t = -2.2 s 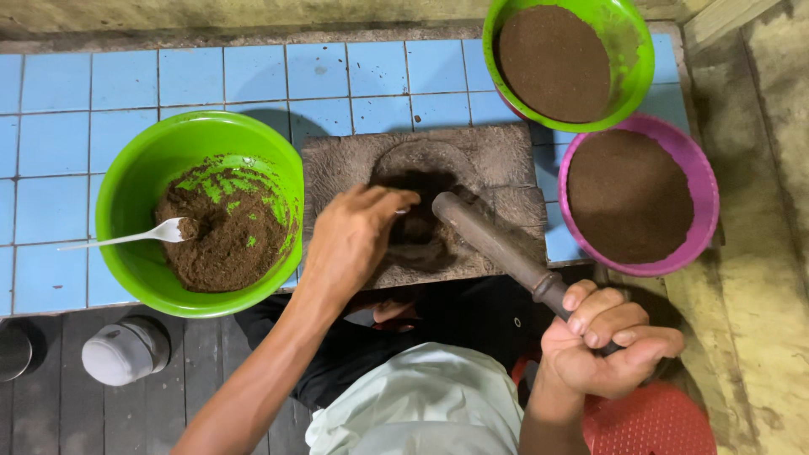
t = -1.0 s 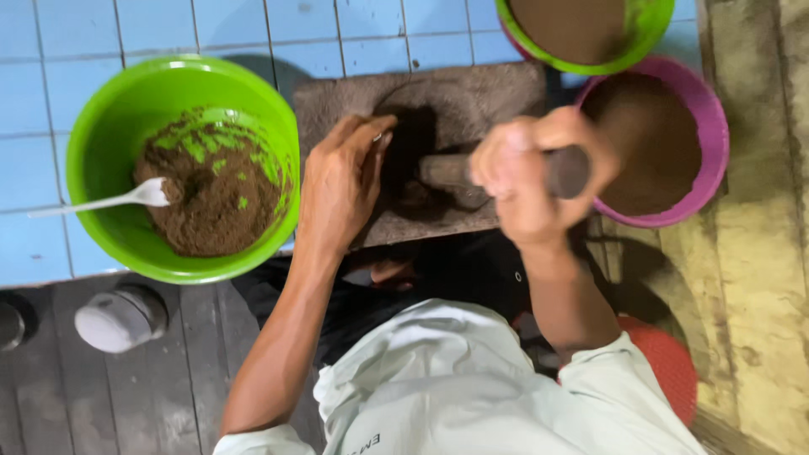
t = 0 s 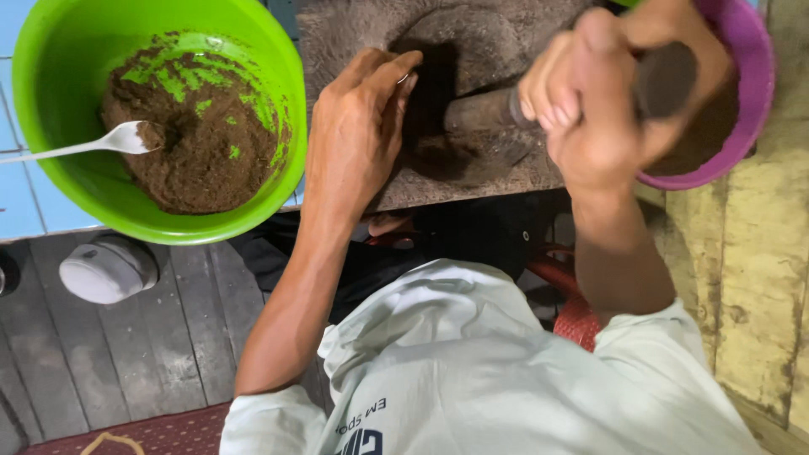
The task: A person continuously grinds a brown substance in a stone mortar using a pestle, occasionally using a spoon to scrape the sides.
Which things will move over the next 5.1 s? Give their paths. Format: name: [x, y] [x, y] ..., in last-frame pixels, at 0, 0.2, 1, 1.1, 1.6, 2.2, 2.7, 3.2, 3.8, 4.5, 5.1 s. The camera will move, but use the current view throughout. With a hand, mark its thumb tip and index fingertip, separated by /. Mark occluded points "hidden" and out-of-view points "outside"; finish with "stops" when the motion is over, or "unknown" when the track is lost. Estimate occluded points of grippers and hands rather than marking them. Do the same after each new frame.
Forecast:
long dark pestle: [518, 107] [524, 128] [530, 116] [541, 116] [610, 164] [613, 205] [619, 206] [618, 210] [614, 205] stops
small metal spoon: [403, 80] [407, 75] [410, 76] [403, 82] hidden hidden hidden [439, 120] [454, 120] [470, 119] [410, 76]
left hand: [411, 81]/[423, 55] [411, 79]/[422, 51] [416, 79]/[427, 55] [411, 82]/[420, 59] [429, 72]/[446, 74] [487, 120]/[496, 113] [446, 164]/[474, 158] [403, 117]/[450, 108] [432, 152]/[466, 140] [474, 120]/[489, 116] [414, 83]/[428, 79]
right hand: [604, 29]/[605, 73] [677, 83]/[675, 35] [615, 39]/[580, 130] [641, 52]/[609, 115] [647, 182]/[733, 212] [808, 323]/[744, 302] [802, 320]/[739, 303] [802, 322]/[744, 301] [797, 322]/[739, 302] [802, 317]/[746, 299] [802, 311]/[744, 296]

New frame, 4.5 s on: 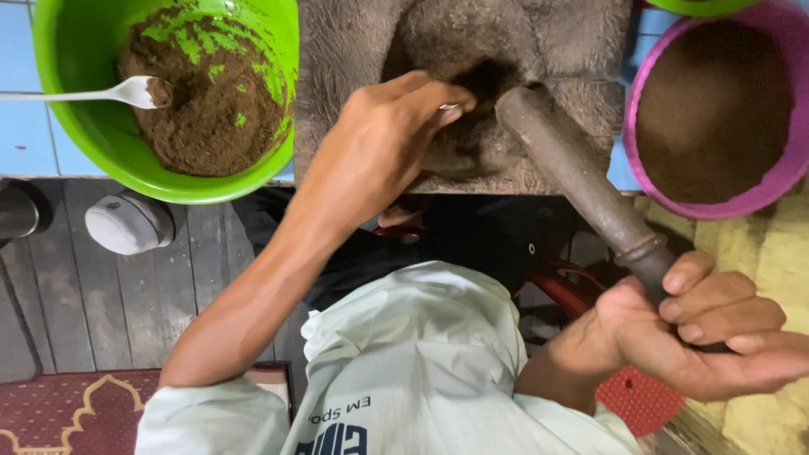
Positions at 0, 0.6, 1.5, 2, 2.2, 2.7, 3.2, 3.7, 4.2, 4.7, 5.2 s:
long dark pestle: [609, 217] [608, 218] [606, 217] [608, 219] [605, 216] [605, 217] [596, 206] [597, 208] [589, 212] [576, 215] [582, 200]
small metal spoon: [449, 107] [394, 57] [445, 98] [447, 90] [451, 87] [461, 80] [411, 83] [424, 85] [438, 87] [447, 109] [427, 88]
left hand: [452, 108]/[470, 107] [398, 65]/[413, 62] [431, 108]/[454, 94] [421, 99]/[467, 79] [425, 121]/[470, 100] [428, 72]/[470, 65] [383, 83]/[424, 68] [408, 113]/[450, 100] [426, 75]/[456, 67] [432, 114]/[456, 105] [406, 100]/[432, 82]
right hand: [798, 372]/[738, 342] [799, 366]/[736, 339] [794, 367]/[737, 343] [800, 373]/[739, 346] [792, 364]/[734, 341] [797, 365]/[730, 344] [785, 350]/[725, 330] [779, 348]/[718, 331] [755, 347]/[702, 343] [727, 352]/[680, 343] [741, 337]/[691, 330]

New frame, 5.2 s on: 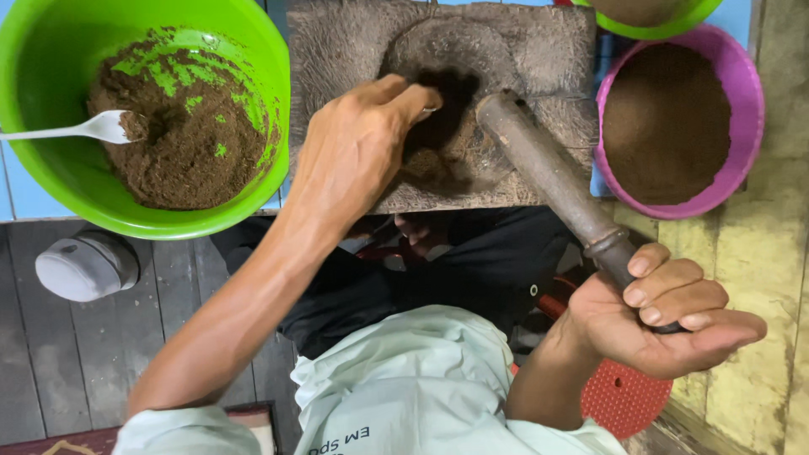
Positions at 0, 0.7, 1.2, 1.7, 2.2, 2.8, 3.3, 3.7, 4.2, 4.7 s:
long dark pestle: [578, 210] [514, 121] [562, 171] [612, 233] [612, 230] [607, 231] [607, 231] [605, 232] [604, 230] [601, 223]
small metal spoon: [427, 110] [398, 105] [401, 110] [424, 169] [463, 122] [458, 124] [454, 126] [467, 110] [456, 139] [430, 103]
left hand: [408, 122]/[432, 104] [375, 104]/[409, 80] [385, 89]/[422, 68] [419, 183]/[450, 159] [469, 124]/[480, 116] [435, 148]/[429, 161] [443, 127]/[470, 116] [457, 114]/[473, 105] [432, 146]/[444, 143] [432, 98]/[441, 92]
right hand: [741, 328]/[693, 326] [622, 64]/[582, 134] [602, 161]/[754, 173] [796, 355]/[730, 345] [794, 353]/[740, 335] [788, 361]/[730, 342] [791, 359]/[734, 338] [794, 363]/[729, 341] [789, 359]/[724, 341] [796, 354]/[714, 338]

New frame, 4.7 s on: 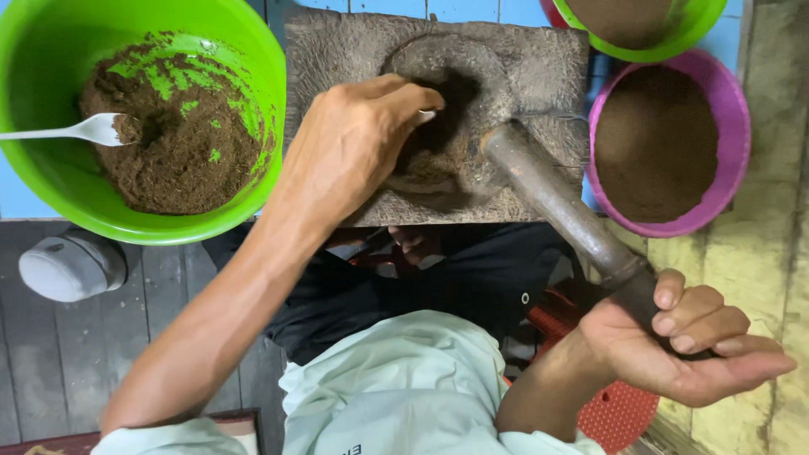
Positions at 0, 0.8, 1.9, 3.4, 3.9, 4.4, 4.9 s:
long dark pestle: [592, 238] [479, 168] [602, 239] [586, 232] stops
small metal spoon: [426, 114] [404, 95] [374, 95] stops
left hand: [428, 110]/[436, 104] [388, 104]/[405, 80] [490, 176]/[494, 138] [461, 165]/[454, 158] [473, 164]/[493, 118] [450, 135]/[461, 142] [446, 152]/[421, 164]
right hand: [779, 373]/[700, 355] [575, 143]/[558, 174] [793, 331]/[718, 332] [775, 333]/[699, 331] [776, 333]/[702, 334] [771, 334]/[706, 326] [774, 336]/[694, 338]

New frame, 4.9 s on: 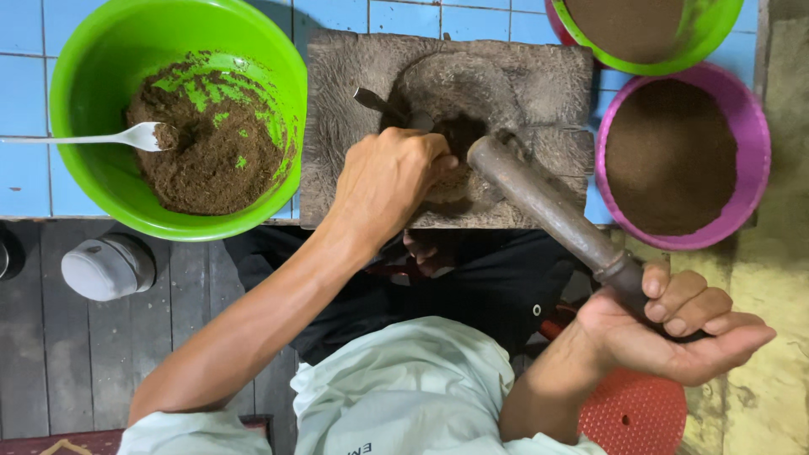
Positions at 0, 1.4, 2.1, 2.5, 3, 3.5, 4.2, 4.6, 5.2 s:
long dark pestle: [582, 239] [582, 243] [613, 253] [617, 252] [616, 254] [612, 246] [492, 172] [511, 161] [634, 236]
small metal spoon: [386, 109] hidden hidden hidden hidden hidden hidden hidden [449, 111]
left hand: [449, 160]/[426, 171] [436, 111]/[432, 100] [432, 177]/[440, 179] [422, 137]/[423, 136] [440, 146]/[449, 145] [415, 131]/[415, 127] [382, 119]/[394, 89] [385, 109]/[395, 82] [420, 120]/[433, 96]
right hand: [767, 340]/[691, 343] [784, 354]/[712, 336] [794, 395]/[727, 371] [792, 387]/[727, 364] [787, 392]/[723, 368] [792, 381]/[738, 358] [588, 152]/[574, 177] [626, 146]/[589, 174] outside/[732, 339]

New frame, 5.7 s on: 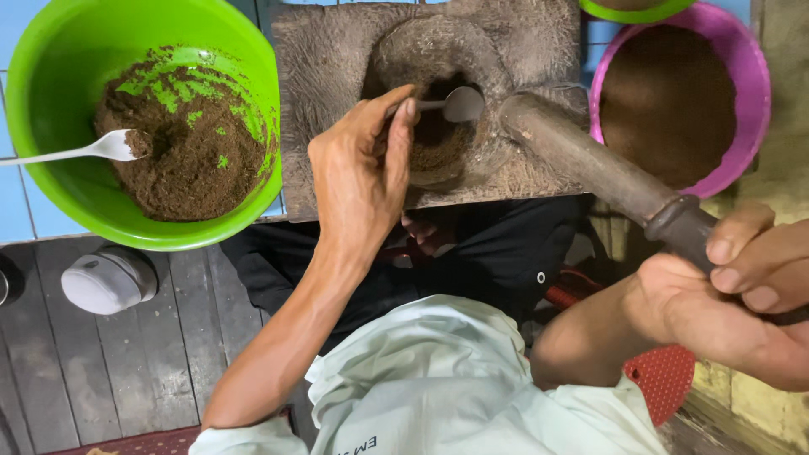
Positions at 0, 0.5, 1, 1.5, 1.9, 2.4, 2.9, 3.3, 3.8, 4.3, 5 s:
long dark pestle: [652, 205] [648, 210] [645, 211] [643, 210] [643, 213] [639, 214] [630, 208] [615, 203] [608, 205] [605, 203] [601, 202]
small metal spoon: [442, 105] [445, 111] [446, 125] [438, 109] [416, 74] [417, 173] [421, 140] [425, 110] [439, 48] [414, 169] [430, 177]
left hand: [409, 111]/[414, 93] [410, 109]/[421, 98] [414, 127]/[421, 114] [412, 117]/[417, 100] [393, 90]/[400, 69] [415, 143]/[418, 134] [429, 103]/[433, 83] [402, 118]/[409, 101] [430, 82]/[434, 72] [383, 164]/[406, 144] [408, 182]/[427, 154]
right hand: outside/[758, 312] outside/[751, 314] outside/[751, 318] outside/[748, 319] outside/[748, 323] [805, 340]/[742, 321] [800, 321]/[742, 312] [794, 309]/[738, 305] [803, 320]/[738, 307] [798, 321]/[736, 307] [786, 328]/[728, 309]

